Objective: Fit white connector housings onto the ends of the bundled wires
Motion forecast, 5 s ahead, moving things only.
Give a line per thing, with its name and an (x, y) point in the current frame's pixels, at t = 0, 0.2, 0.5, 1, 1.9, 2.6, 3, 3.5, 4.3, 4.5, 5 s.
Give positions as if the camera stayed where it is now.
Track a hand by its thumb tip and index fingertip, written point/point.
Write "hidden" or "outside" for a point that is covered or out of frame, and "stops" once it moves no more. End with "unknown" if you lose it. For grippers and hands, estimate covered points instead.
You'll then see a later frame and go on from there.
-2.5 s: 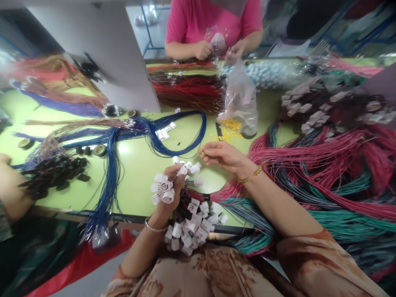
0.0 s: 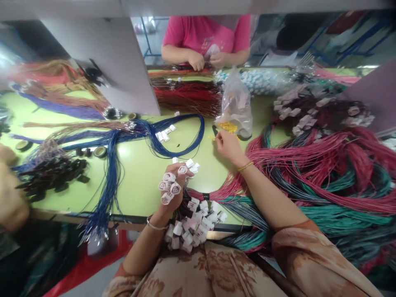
small yellow plastic clip: (214, 139) (213, 139) (204, 146) hidden hidden hidden hidden hidden hidden hidden hidden
small yellow plastic clip: hidden hidden hidden hidden hidden hidden hidden (214, 146) (194, 163) hidden hidden
left hand: (182, 172)/(182, 168) (182, 172)/(183, 170) (185, 172)/(186, 172) (180, 167)/(183, 171) (183, 166)/(181, 173) (178, 166)/(183, 172) stops
right hand: (218, 141)/(215, 142) (215, 141)/(215, 141) (203, 148)/(203, 145) (192, 166)/(189, 168) (190, 174)/(185, 176) (188, 169)/(190, 166) (205, 157)/(206, 154) (218, 152)/(213, 152) (193, 165)/(192, 165) (193, 167)/(189, 170) (190, 171)/(188, 176)

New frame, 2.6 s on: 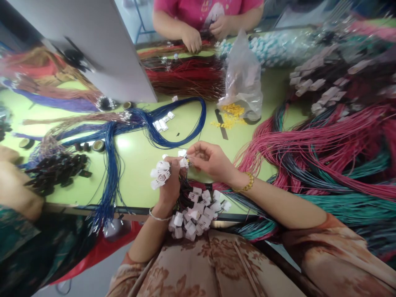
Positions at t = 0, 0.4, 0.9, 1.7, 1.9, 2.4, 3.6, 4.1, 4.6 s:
small yellow plastic clip: hidden hidden (216, 133) (193, 154) hidden hidden hidden hidden hidden
right hand: (186, 160)/(188, 157) (206, 146)/(207, 143) (221, 139)/(216, 140) (192, 156)/(191, 155) (192, 158)/(188, 161) (188, 163)/(187, 168) (211, 123)/(209, 125) (205, 130)/(204, 132) (193, 145)/(194, 143)

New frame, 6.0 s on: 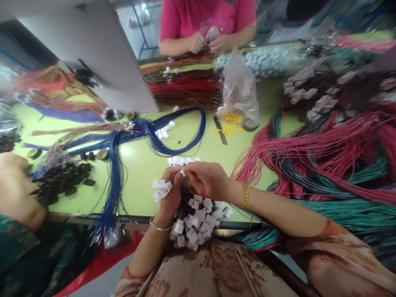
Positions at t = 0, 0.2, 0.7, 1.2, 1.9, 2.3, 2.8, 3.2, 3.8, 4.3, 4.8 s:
left hand: (181, 172)/(182, 172) (179, 171)/(179, 170) (196, 187)/(180, 171) unknown
right hand: (189, 176)/(185, 177) (185, 185)/(174, 180) (215, 133)/(214, 133) (208, 131)/(210, 131) (190, 168)/(186, 172) (193, 169)/(189, 173) (185, 177)/(175, 171) (219, 135)/(217, 136) (202, 143)/(202, 143) (194, 168)/(187, 172) (194, 171)/(194, 178)

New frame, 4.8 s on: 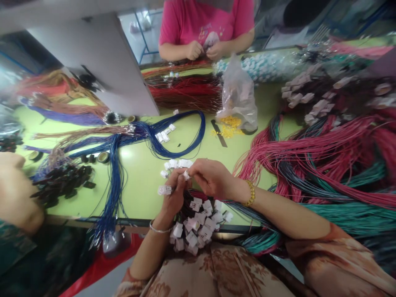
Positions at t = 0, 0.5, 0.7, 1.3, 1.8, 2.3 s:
pink and green wire bundle with white connectors: (195, 202) (192, 216) (194, 202) stops
small yellow plastic clip: hidden hidden hidden (210, 138) (198, 151) (194, 161)
left hand: (183, 174)/(190, 175) (175, 170)/(182, 173) (178, 170)/(177, 165) (173, 175)/(165, 172) (192, 172)/(191, 163) (188, 173)/(187, 164)
right hand: (194, 174)/(193, 180) (183, 192)/(173, 187) (204, 147)/(199, 146) (211, 134)/(211, 136) (197, 149)/(198, 148) (192, 164)/(193, 161)

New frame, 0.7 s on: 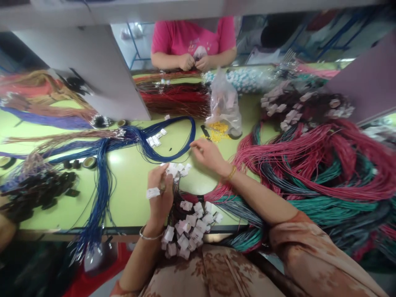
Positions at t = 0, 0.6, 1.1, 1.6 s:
small yellow plastic clip: hidden (200, 143) (189, 155) (186, 164)
left hand: (170, 174)/(169, 169) (165, 178)/(157, 176) (183, 175)/(182, 167) (180, 177)/(179, 168)
right hand: (195, 151)/(190, 151) (201, 140)/(201, 141) (188, 153)/(190, 152) (184, 167)/(185, 165)

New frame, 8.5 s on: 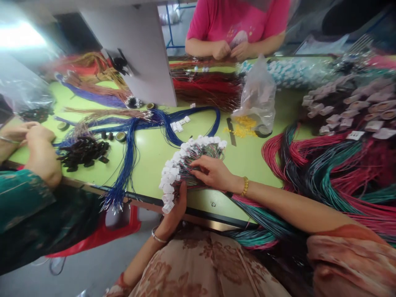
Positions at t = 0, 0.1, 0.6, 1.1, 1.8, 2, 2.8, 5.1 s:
pink and green wire bundle with white connectors: (195, 175) (195, 177) (201, 173) (204, 169) (214, 168) (216, 166) (210, 167) (210, 163)
left hand: (186, 183)/(182, 177) (186, 182)/(183, 178) (191, 174)/(188, 170) (190, 161)/(194, 162) (204, 161)/(205, 153) (218, 179)/(217, 173) (222, 185)/(228, 183) (210, 174)/(211, 166)
right hand: (193, 171)/(191, 167) (191, 171)/(191, 169) (197, 159)/(200, 163) (200, 151)/(205, 157) (230, 135)/(226, 135) (250, 136)/(247, 136) (248, 132)/(244, 133) (223, 167)/(222, 171)

